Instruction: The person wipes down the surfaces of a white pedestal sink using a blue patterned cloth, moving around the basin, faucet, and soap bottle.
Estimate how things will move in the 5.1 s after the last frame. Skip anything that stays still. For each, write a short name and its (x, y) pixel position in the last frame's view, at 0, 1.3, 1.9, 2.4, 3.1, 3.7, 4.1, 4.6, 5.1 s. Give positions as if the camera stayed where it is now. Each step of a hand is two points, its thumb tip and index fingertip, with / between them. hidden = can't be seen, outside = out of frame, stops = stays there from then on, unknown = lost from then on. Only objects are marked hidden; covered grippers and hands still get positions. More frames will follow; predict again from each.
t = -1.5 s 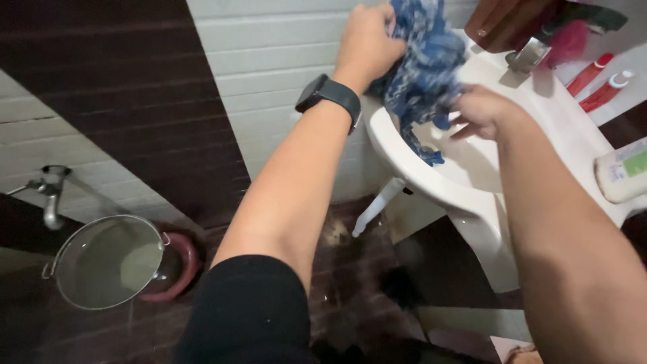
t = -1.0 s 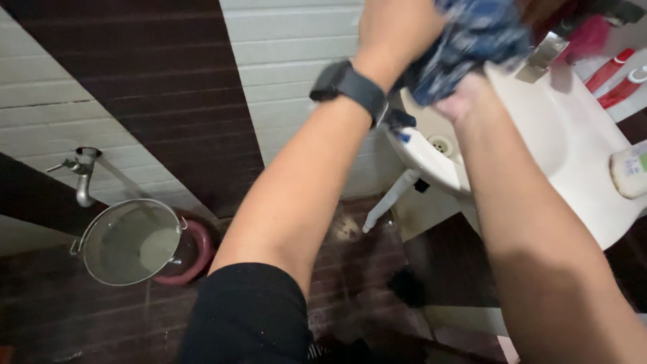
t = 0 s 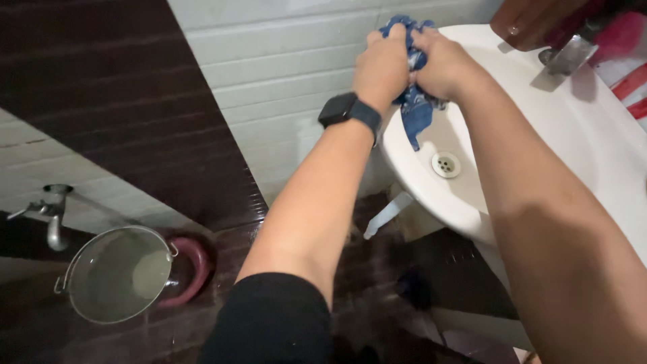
blue patterned cloth: (414, 71) (477, 170) (580, 168) (573, 233) (618, 228) (531, 212) (523, 204) (519, 207) (522, 213)
left hand: (409, 74)/(399, 37) (497, 237)/(485, 206) (608, 232)/(598, 200) (617, 323)/(606, 288) outside (485, 213)/(497, 185) (474, 205)/(493, 179) (480, 207)/(494, 178) (480, 208)/(490, 176)
right hand: (408, 81)/(407, 33) (525, 234)/(496, 188) (623, 192)/(612, 178) (601, 282)/(617, 266) outside/(645, 239) (507, 108)/(558, 87) (508, 95)/(544, 59) (502, 84)/(499, 63) (485, 102)/(476, 72)

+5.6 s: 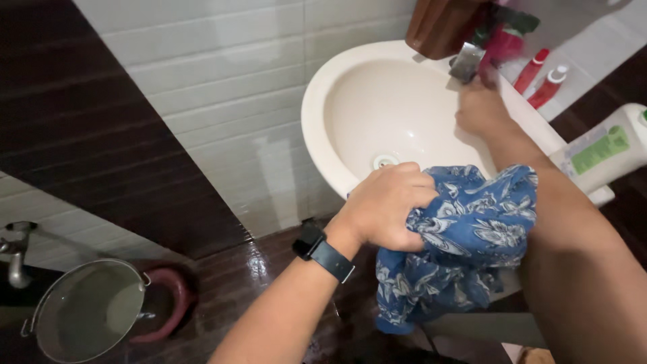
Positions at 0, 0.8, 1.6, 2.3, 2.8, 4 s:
blue patterned cloth: (455, 238) (461, 250) (466, 249) (481, 270) (489, 275) (501, 270)
left hand: (418, 242)/(428, 213) (419, 238)/(421, 209) (425, 237)/(425, 210) (443, 260)/(476, 227) (479, 287)/(494, 239) (493, 316)/(521, 275)
right hand: (462, 112)/(467, 100) (432, 156)/(423, 118) (637, 183)/(645, 169) (544, 228)/(569, 208) (594, 268)/(587, 250) (502, 323)/(528, 257)

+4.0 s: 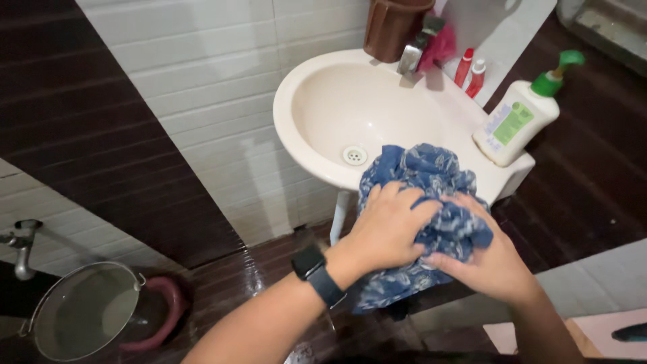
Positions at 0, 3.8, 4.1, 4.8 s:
blue patterned cloth: (430, 212) hidden (352, 155) (359, 172)
right hand: (434, 258)/(452, 203) (340, 289)/(337, 287) (360, 272)/(352, 266) (374, 155)/(356, 129)

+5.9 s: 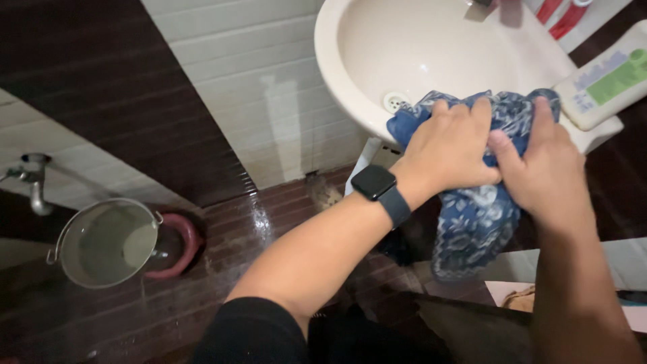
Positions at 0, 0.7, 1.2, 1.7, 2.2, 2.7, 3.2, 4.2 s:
blue patterned cloth: (480, 172) (473, 183) (484, 186) (483, 188) (510, 187) (491, 182) (518, 179) (503, 180)
left hand: (494, 168)/(485, 103) (497, 198)/(505, 137) (506, 142)/(497, 97) (508, 196)/(528, 145) (535, 140)/(545, 98) (514, 229)/(533, 159) (544, 136)/(542, 100) (508, 208)/(520, 145)
right hand: (494, 137)/(533, 107) (498, 167)/(519, 167) (511, 110)/(519, 117) (522, 167)/(534, 141) (553, 114)/(554, 130) (509, 199)/(539, 164) (548, 115)/(557, 100) (523, 194)/(542, 149)

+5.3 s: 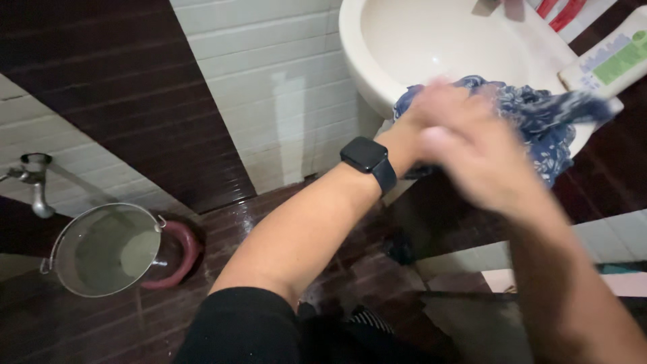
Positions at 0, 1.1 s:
blue patterned cloth: (505, 123) (437, 129)
left hand: (454, 139)/(485, 104) (398, 123)/(423, 98)
right hand: (434, 142)/(425, 108) (440, 162)/(439, 101)

